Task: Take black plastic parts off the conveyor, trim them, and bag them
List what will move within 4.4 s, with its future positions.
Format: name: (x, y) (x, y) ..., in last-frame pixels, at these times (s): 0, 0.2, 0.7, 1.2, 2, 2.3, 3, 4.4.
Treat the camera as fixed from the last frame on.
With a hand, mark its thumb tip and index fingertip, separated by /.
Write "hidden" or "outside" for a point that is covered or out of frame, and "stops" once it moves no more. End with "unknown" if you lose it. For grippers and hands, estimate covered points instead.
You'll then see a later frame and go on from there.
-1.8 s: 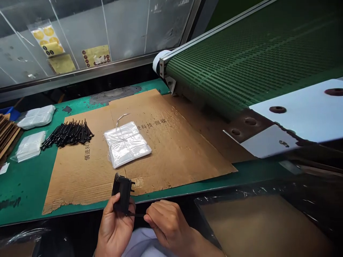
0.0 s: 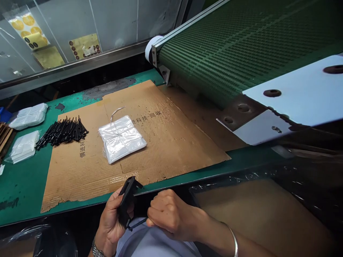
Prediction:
black plastic part: (128, 201) (126, 198) (125, 196) (130, 207) (131, 219) (133, 222) (139, 230) (137, 233)
thin black trimming tool: (141, 223) (142, 222) (142, 224) (143, 195) (149, 226) (146, 210) (146, 205) (152, 214)
left hand: (130, 194)/(131, 191) (127, 190)/(129, 185) (126, 188)/(124, 179) (127, 194)/(125, 180) (125, 201)/(128, 188) (126, 208)/(128, 193) (130, 224)/(135, 206) (125, 226)/(134, 207)
right hand: (145, 216)/(158, 221) (149, 218)/(159, 225) (148, 220)/(153, 231) (150, 197)/(154, 211) (158, 228)/(162, 238) (155, 212)/(164, 225) (151, 205)/(163, 219) (163, 213)/(168, 228)

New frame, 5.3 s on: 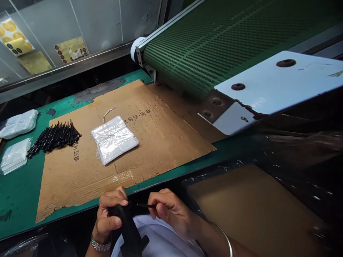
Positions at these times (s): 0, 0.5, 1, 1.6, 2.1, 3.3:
black plastic part: (129, 230) (131, 226) (133, 223) (121, 207) (126, 213) (126, 222)
thin black trimming tool: (146, 206) (148, 220) (147, 219) (135, 234) (130, 195) (130, 186)
left hand: (118, 224)/(126, 205) (118, 220)/(125, 199) (123, 214)/(128, 187) (122, 192)/(126, 193) (123, 194)/(124, 180) (119, 197)/(126, 185)
right hand: (158, 213)/(156, 224) (144, 235)/(142, 230) (142, 235)/(143, 230) (142, 231)/(134, 226) (130, 200)/(137, 207) (136, 185)/(142, 198)

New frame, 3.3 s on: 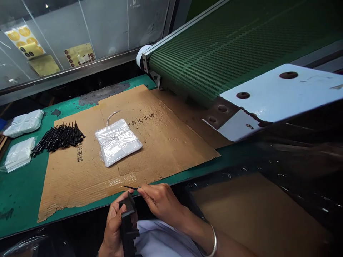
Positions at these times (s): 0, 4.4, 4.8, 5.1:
black plastic part: (129, 225) (140, 173) stops
right hand: (140, 188)/(145, 201) (115, 151)/(114, 152) (114, 156)/(114, 154) (108, 144)/(114, 147)

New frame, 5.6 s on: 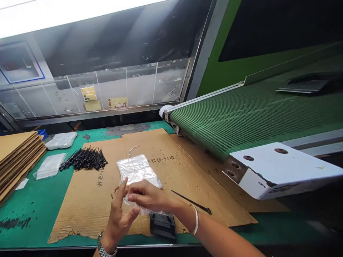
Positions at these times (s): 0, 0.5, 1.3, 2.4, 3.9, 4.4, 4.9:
clear plastic bag: (144, 205) (151, 240) (146, 223) (165, 235) (150, 226) (143, 221) (143, 219)
left hand: (136, 205)/(128, 182) (133, 211)/(135, 218) (134, 212)/(136, 216) (154, 232)/(155, 227) (140, 220)/(138, 222) (137, 224)/(126, 204) (133, 217)/(135, 206)
right hand: (128, 198)/(135, 203) (159, 228)/(159, 239) (161, 234)/(163, 247) (161, 240)/outside (160, 224)/(165, 231) (152, 215)/(147, 217) (144, 216)/(139, 221)

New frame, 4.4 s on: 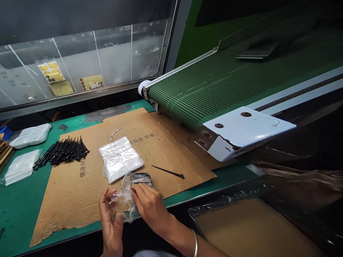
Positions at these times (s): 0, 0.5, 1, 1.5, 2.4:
black plastic part: (141, 183) (141, 183) (142, 189) (127, 214) (116, 197)
clear plastic bag: (125, 200) (126, 198) (110, 190) (115, 191) (119, 189)
left hand: (118, 207)/(108, 188) (117, 198)/(118, 188) (98, 193)/(100, 191) (107, 199)/(109, 194) (136, 218)/(141, 204)
right hand: (134, 192)/(129, 195) (125, 196)/(122, 201) (148, 192)/(155, 200) (134, 202)/(136, 209) (128, 200)/(133, 178)

